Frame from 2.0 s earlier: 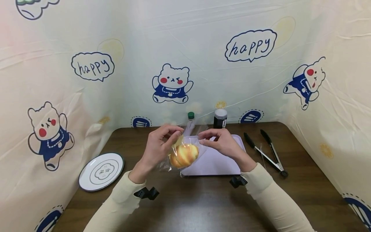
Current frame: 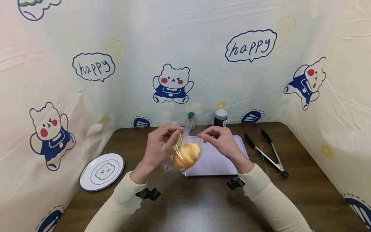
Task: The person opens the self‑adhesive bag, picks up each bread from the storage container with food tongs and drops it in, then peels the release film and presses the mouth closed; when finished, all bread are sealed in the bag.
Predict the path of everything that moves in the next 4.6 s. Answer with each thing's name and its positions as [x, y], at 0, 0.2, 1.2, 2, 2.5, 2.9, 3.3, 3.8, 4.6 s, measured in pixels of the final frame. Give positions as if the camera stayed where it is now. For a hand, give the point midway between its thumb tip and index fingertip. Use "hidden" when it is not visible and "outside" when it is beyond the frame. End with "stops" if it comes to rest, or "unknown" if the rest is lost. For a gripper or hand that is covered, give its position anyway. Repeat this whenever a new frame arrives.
clear plastic bag of bread: [185, 154] [188, 150] [190, 146] [193, 147] [195, 150] [195, 151] [195, 150] [196, 151] [201, 156]
left hand: [176, 132] [172, 131] [170, 132] [164, 131] [163, 134] [163, 139] [164, 139] [166, 138] [191, 139]
right hand: [195, 136] [200, 134] [204, 131] [211, 128] [215, 131] [216, 134] [216, 133] [215, 133] [205, 135]

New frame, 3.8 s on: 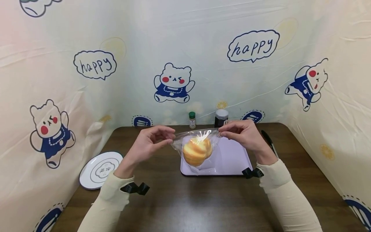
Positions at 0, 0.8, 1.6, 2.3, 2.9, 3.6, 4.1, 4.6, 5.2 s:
clear plastic bag of bread: [197, 150] [203, 155] [206, 157] [209, 154] [205, 149] [192, 151] [178, 157] [165, 159] [163, 157]
left hand: [167, 138] [192, 139] [197, 145] [189, 153] [177, 150] [169, 141] [160, 139] [150, 141] [145, 136]
right hand: [217, 133] [206, 134] [205, 134] [210, 129] [216, 125] [206, 132] [208, 132] [211, 136] [212, 137]

